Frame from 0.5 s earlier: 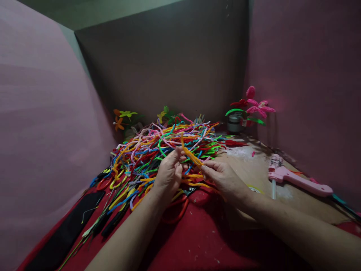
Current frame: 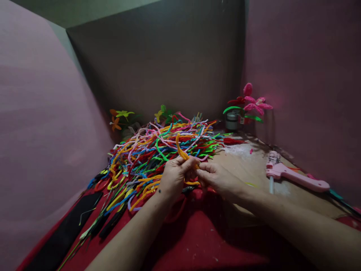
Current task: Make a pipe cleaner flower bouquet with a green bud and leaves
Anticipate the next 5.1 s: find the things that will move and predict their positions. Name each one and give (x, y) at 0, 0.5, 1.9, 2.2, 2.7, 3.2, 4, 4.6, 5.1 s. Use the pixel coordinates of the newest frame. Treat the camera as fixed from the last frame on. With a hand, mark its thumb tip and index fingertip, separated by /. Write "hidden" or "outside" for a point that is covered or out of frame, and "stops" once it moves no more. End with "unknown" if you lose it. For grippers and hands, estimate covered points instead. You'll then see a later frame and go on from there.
orange pipe cleaner: (185, 156) (183, 159) (186, 156) (186, 155) (186, 154) (184, 154) (188, 156) (189, 155) (202, 148)
left hand: (197, 158)/(199, 163) (187, 152)/(187, 160) (195, 160)/(194, 163) (195, 159)/(193, 164) (197, 160)/(195, 166) (197, 160)/(194, 165) (196, 157)/(190, 166) (198, 159)/(192, 163) (198, 157)/(198, 161)
right hand: (192, 171)/(197, 179) (193, 178)/(196, 187) (198, 169)/(193, 175) (197, 170)/(197, 177) (198, 164)/(197, 176) (195, 169)/(203, 181) (195, 172)/(201, 182) (195, 171)/(199, 177) (201, 160)/(204, 161)

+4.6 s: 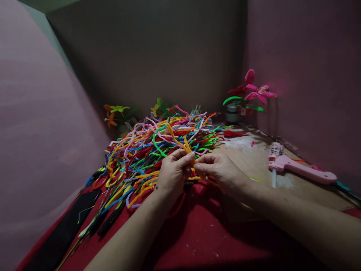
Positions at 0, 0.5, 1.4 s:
orange pipe cleaner: (187, 150) (200, 142) (202, 143)
left hand: (196, 154)/(190, 159) (196, 152)/(196, 156) (209, 168)/(207, 171)
right hand: (193, 167)/(198, 172) (199, 155)/(203, 156) (200, 155)/(204, 158)

